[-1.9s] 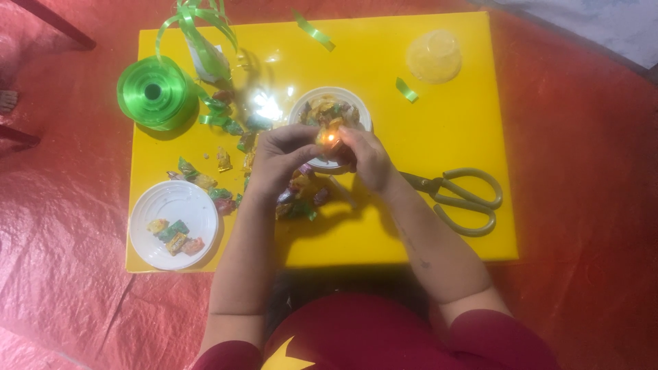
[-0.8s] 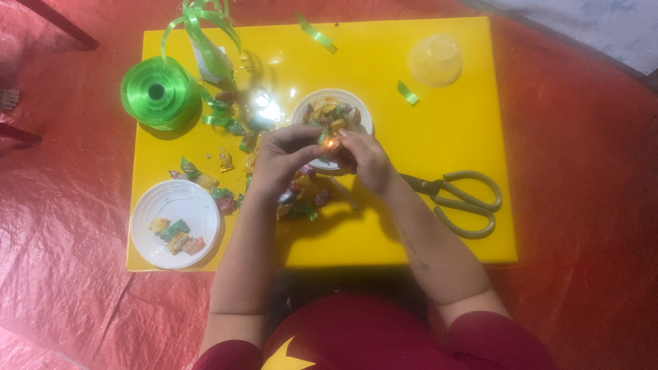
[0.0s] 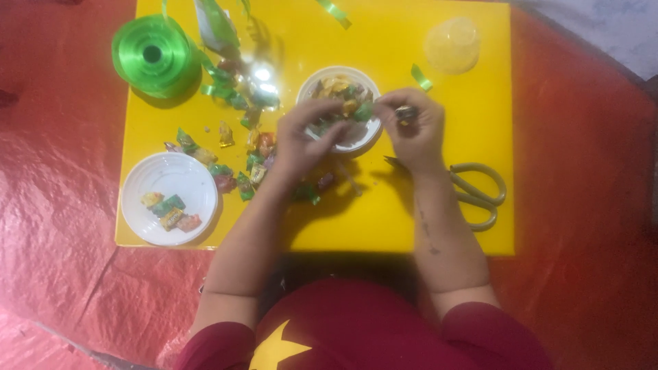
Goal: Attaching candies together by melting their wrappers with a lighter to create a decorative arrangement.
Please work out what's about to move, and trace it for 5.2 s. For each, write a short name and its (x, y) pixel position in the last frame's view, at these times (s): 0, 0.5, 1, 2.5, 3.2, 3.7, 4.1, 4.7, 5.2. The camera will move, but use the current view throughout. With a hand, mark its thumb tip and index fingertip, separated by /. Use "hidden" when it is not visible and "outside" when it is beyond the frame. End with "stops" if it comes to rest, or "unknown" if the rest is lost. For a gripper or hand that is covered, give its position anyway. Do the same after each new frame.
red lighter: (406, 115) (379, 128) (368, 126) (404, 89) (392, 94) (396, 92) (394, 90) (400, 88) (425, 82)
green wrapped candy: (362, 111) (356, 131) hidden hidden hidden hidden hidden hidden hidden
green wrapped candy: hidden hidden hidden hidden hidden (261, 89) (264, 92) (269, 67) (278, 68)
left hand: (349, 125)/(344, 104) (347, 137)/(333, 79) (354, 138)/(335, 76) (337, 116)/(291, 57) (261, 96)/(262, 83) (262, 93)/(267, 97) (256, 103)/(268, 101) (274, 77)/(270, 59) (279, 80)/(278, 60)
right hand: (372, 106)/(374, 104) (385, 134)/(362, 127) (374, 127)/(361, 127) (384, 91)/(388, 93) (378, 100)/(381, 97) (376, 115)/(388, 92) (373, 98)/(379, 96) (377, 103)/(385, 107) (401, 78)/(408, 81)

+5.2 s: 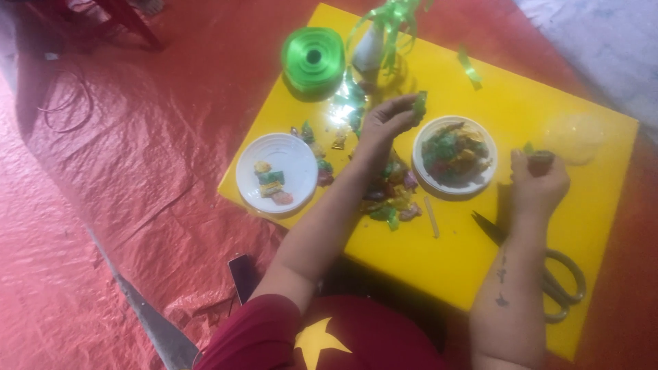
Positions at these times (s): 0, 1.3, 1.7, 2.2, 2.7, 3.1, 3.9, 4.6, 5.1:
red lighter: (541, 162) (544, 160) (498, 177) (499, 177) (547, 169) (516, 173) (529, 164) (452, 180) (446, 184)
green wrapped candy: (419, 105) (438, 134) (460, 147) (461, 163) (498, 148) (466, 155) (444, 141) (451, 151) (449, 156)
left hand: (417, 114)/(420, 98) (434, 140)/(444, 124) (452, 161)/(464, 127) (461, 170)/(476, 126) (451, 157)/(459, 153) (464, 169)/(468, 150) (444, 152)/(446, 140) (442, 159)/(452, 150) (440, 168)/(450, 151)
right hand: (518, 151)/(523, 156) (523, 147)/(535, 152) (472, 161)/(481, 150) (472, 164)/(475, 154) (509, 149)/(512, 145) (477, 162)/(476, 152) (544, 156)/(540, 142) (464, 170)/(440, 183) (458, 177)/(437, 188)

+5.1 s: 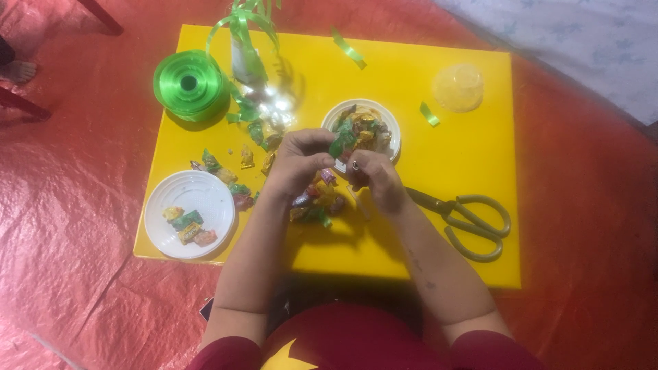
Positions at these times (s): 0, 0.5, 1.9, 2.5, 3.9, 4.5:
red lighter: (355, 171) (358, 170) (364, 164) (380, 154) (361, 165) (360, 164)
left hand: (336, 159)/(340, 140) (343, 163)/(346, 147) (348, 162)/(349, 148) (343, 159)/(346, 146) (348, 159)/(351, 147) (343, 155)/(346, 142)
right hand: (362, 160)/(349, 176) (366, 157)/(347, 168) (374, 146)/(353, 167) (388, 143)/(368, 159) (369, 143)/(353, 172) (365, 143)/(349, 170)

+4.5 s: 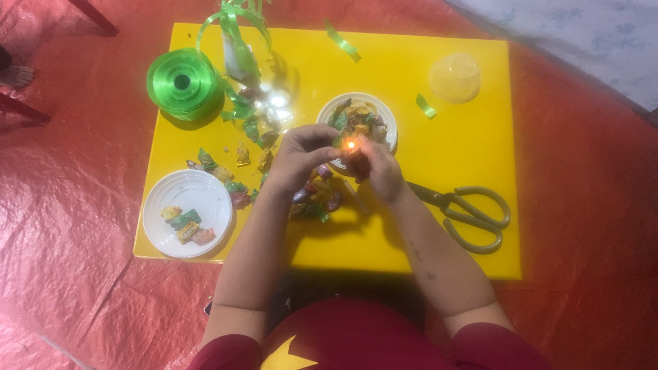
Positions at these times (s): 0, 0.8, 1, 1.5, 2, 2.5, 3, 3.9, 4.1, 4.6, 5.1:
red lighter: (357, 159) (356, 161) (356, 159) (400, 146) (385, 157) (396, 147) (387, 148) (383, 139) (381, 140) (407, 129) (413, 126)
green wrapped candy: (341, 141) (342, 139) (342, 139) (347, 138) (356, 143) (370, 153) (366, 157) hidden hidden hidden hidden
left hand: (339, 150)/(342, 137) (340, 149)/(343, 137) (339, 149)/(341, 137) (349, 149)/(349, 136) (361, 151)/(358, 135) (351, 144)/(341, 109) (367, 167)/(355, 108) (376, 155)/(355, 104) (376, 153)/(357, 105) (365, 152)/(354, 105) (369, 158)/(348, 100)
right hand: (361, 138)/(346, 166) (361, 138)/(347, 166) (363, 136)/(348, 165) (376, 144)/(378, 139) (362, 142)/(367, 139) (389, 153)/(379, 146) (376, 160)/(371, 156) (381, 144)/(386, 144) (379, 145)/(386, 144) (386, 121)/(395, 127) (388, 117)/(400, 124)

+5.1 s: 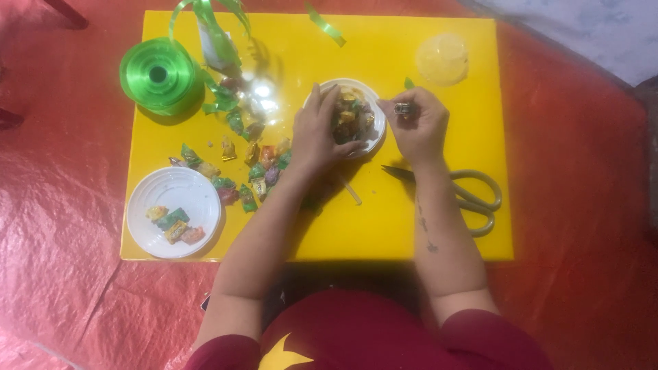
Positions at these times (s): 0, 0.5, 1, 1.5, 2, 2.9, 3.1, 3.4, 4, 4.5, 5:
red lighter: (405, 110) (397, 112) (404, 106) (419, 103) (425, 97) (399, 106) (401, 108) (404, 108) (402, 110) (401, 110) (422, 89)
left hand: (361, 145)/(337, 85) (341, 108)/(306, 69) (303, 95)/(305, 89) (296, 88)/(308, 94) (274, 183)/(274, 179) (304, 202)/(296, 193) (308, 210)/(298, 194) (304, 207)/(299, 204) (300, 200)/(299, 190) (252, 157)/(247, 156) (262, 116)/(257, 104)
right hand: (379, 101)/(392, 108) (370, 112)/(383, 113) (377, 103)/(389, 112) (392, 90)/(400, 102) (399, 88)/(408, 101) (374, 100)/(380, 108) (376, 99)/(383, 111) (377, 100)/(386, 114) (376, 102)/(382, 114) (374, 99)/(381, 114) (397, 84)/(408, 89)

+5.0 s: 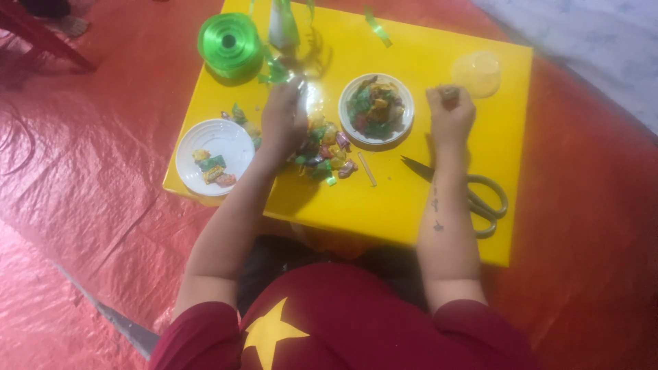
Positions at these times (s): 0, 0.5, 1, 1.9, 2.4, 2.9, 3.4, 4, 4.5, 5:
red lighter: (449, 97) (430, 99) (422, 104) (422, 104) (421, 103) (420, 107) (442, 96) (432, 90) (433, 92) (395, 116)
gold wrapped candy: hidden (331, 73) (347, 80) (337, 81) (336, 90) (331, 92) (334, 79) (357, 89) stops
left hand: (305, 91)/(303, 80) (329, 69)/(325, 59) (342, 87)/(342, 66) (341, 90)/(340, 70) (343, 94)/(341, 79) (339, 91)/(341, 79) (342, 84)/(337, 69) (353, 99)/(355, 76) (360, 103)/(358, 83) (351, 99)/(357, 85)
right hand: (428, 89)/(436, 95) (410, 95)/(417, 96) (405, 107)/(412, 105) (407, 109)/(414, 102) (405, 107)/(420, 93) (408, 114)/(412, 109) (423, 91)/(430, 90) (432, 91)/(428, 83) (420, 90)/(431, 85) (404, 104)/(389, 122)

